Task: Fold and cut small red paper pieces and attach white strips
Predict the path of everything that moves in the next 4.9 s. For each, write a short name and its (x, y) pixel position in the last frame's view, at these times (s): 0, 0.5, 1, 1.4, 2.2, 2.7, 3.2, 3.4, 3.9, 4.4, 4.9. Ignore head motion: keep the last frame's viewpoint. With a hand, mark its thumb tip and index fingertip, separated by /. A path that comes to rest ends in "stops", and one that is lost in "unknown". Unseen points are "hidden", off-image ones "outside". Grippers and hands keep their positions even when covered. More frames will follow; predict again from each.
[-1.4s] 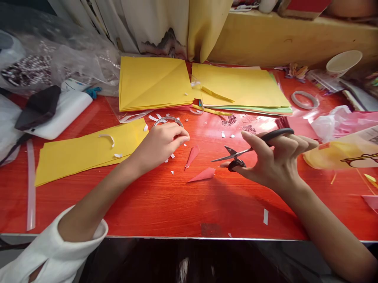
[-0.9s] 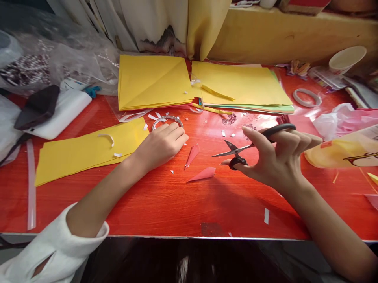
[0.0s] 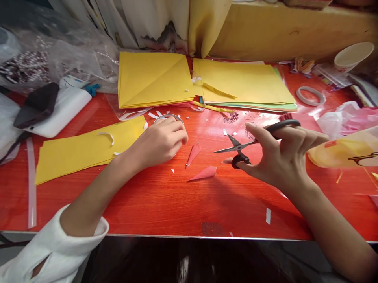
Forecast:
black-handled scissors: (241, 147) (241, 146) (240, 146) (239, 145) (239, 144) (240, 144) (239, 144) (240, 144) (239, 143) (240, 140) (241, 136)
left hand: (181, 139)/(184, 144) (184, 136)/(186, 137) (187, 136)/(178, 142) (178, 136)/(189, 138) (181, 139)/(185, 143) (183, 137)/(185, 139) (178, 130)/(185, 135) (171, 137)/(173, 149) (167, 135)/(162, 146) (190, 138)/(189, 137) (190, 138)/(193, 134)

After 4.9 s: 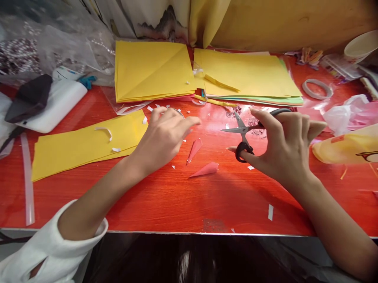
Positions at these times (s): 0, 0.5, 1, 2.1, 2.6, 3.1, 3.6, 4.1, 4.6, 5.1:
black-handled scissors: (245, 130) (245, 129) (246, 129) (243, 130) (236, 141) (239, 142) (235, 143) (233, 144) (232, 143) (233, 138)
folded red paper piece with white strip: (194, 149) (194, 149) (194, 149) (198, 147) (205, 124) (210, 131) (212, 134) (213, 137) (213, 134) (211, 133)
left hand: (191, 133)/(195, 129) (188, 134)/(195, 130) (195, 138)/(188, 140) (200, 152)/(190, 142) (202, 134)/(202, 136) (209, 137)/(204, 147) (211, 142)/(208, 150) (214, 145)/(210, 154) (212, 143)/(209, 153) (209, 141)/(206, 150)
right hand: (243, 145)/(254, 112) (242, 146)/(255, 110) (242, 145)/(256, 111) (243, 143)/(253, 113) (230, 159)/(227, 146) (233, 163)/(228, 150) (229, 165)/(226, 152) (227, 166)/(225, 154) (230, 162)/(221, 151) (226, 155)/(222, 140)

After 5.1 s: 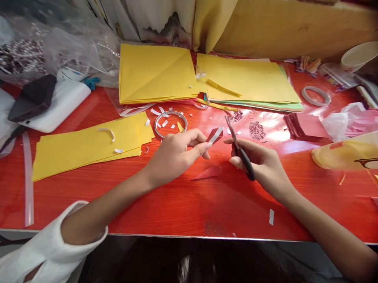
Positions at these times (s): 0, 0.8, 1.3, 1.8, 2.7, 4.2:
black-handled scissors: (236, 142) (256, 137) (259, 139) (262, 143) (243, 141) (248, 156)
folded red paper piece with white strip: (214, 137) (222, 151) (226, 160) (221, 151) (206, 175) (206, 175)
folded red paper piece: (209, 173) (209, 173) (209, 173) (209, 173) (204, 163) (205, 140)
left hand: (213, 145)/(209, 154) (205, 154)/(208, 157) (210, 162)/(207, 168) (231, 160)/(222, 155) (204, 163)/(198, 161) (202, 128)/(202, 136)
right hand: (228, 159)/(224, 144) (239, 157)/(238, 139) (237, 163)/(238, 144) (236, 157)/(244, 143) (229, 157)/(229, 143) (243, 178)/(230, 163)

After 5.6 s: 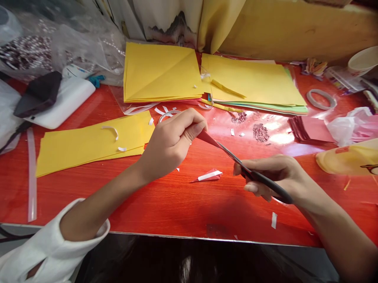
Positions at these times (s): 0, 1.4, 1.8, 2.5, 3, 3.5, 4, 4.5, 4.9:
black-handled scissors: (242, 166) (266, 145) (263, 151) (258, 158) (247, 166) (252, 145) (244, 150) (241, 152) (240, 152)
folded red paper piece: (207, 138) (215, 151) (219, 163) (219, 169) (215, 173) (207, 152) (217, 164) (220, 167) (220, 167)
left hand: (204, 125)/(204, 135) (208, 140)/(211, 150) (210, 152)/(215, 162) (205, 157)/(215, 167) (203, 161)/(213, 173) (205, 150)/(204, 154) (217, 163)/(217, 159) (220, 167)/(220, 168) (219, 167)/(221, 168)
right hand: (241, 191)/(234, 179) (240, 168)/(245, 146) (234, 175)/(242, 157) (231, 176)/(238, 163) (230, 181)/(231, 170) (238, 158)/(242, 145) (229, 166)/(233, 153) (227, 172)/(230, 156) (228, 170)/(228, 154)

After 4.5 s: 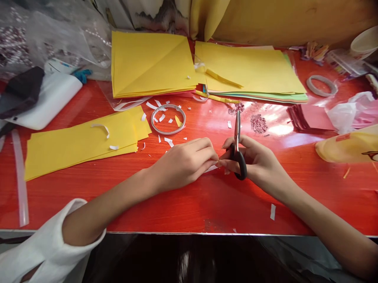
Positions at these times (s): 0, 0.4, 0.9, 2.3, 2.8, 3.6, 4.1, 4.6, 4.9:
black-handled scissors: (237, 145) (237, 144) (245, 137) (246, 136) (242, 146) (229, 162) stops
folded red paper piece: (216, 161) (216, 161) (193, 148) (193, 148) (200, 139) (194, 136) (192, 139) stops
left hand: (216, 162)/(216, 162) (215, 161)/(217, 163) (182, 136)/(182, 140) (188, 136)/(187, 135) (196, 138)/(197, 138) (194, 124)/(198, 135) (193, 128)/(196, 137) stops
right hand: (223, 166)/(226, 149) (224, 164)/(224, 148) (229, 155)/(229, 141) (230, 154)/(230, 141) (234, 163)/(224, 147) (230, 184)/(223, 176) (228, 184)/(217, 173) (228, 187)/(218, 176) (230, 186)/(221, 175)

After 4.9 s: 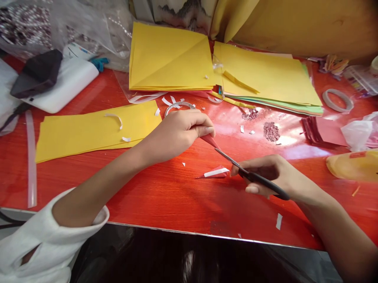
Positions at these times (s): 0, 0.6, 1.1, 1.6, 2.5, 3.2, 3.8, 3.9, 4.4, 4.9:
black-handled scissors: (240, 167) (253, 138) (256, 142) (243, 155) (246, 156) stops
folded red paper piece: (209, 140) (219, 123) (224, 125) (231, 146) stops
left hand: (214, 129)/(214, 140) (210, 120)/(217, 119) (225, 128)/(226, 122) (236, 142)/(235, 141) (234, 136)/(230, 146) (231, 139)/(227, 146) (231, 138)/(228, 145) (231, 139)/(228, 144) (230, 137)/(226, 146) (229, 137)/(224, 146)
right hand: (242, 191)/(232, 178) (245, 156)/(251, 131) (255, 160)/(240, 145) (238, 174)/(228, 151) (245, 179)/(234, 169) (242, 180)/(230, 162) (246, 182)/(233, 164) (246, 182)/(233, 164) (245, 182)/(233, 165) (243, 182)/(236, 172)

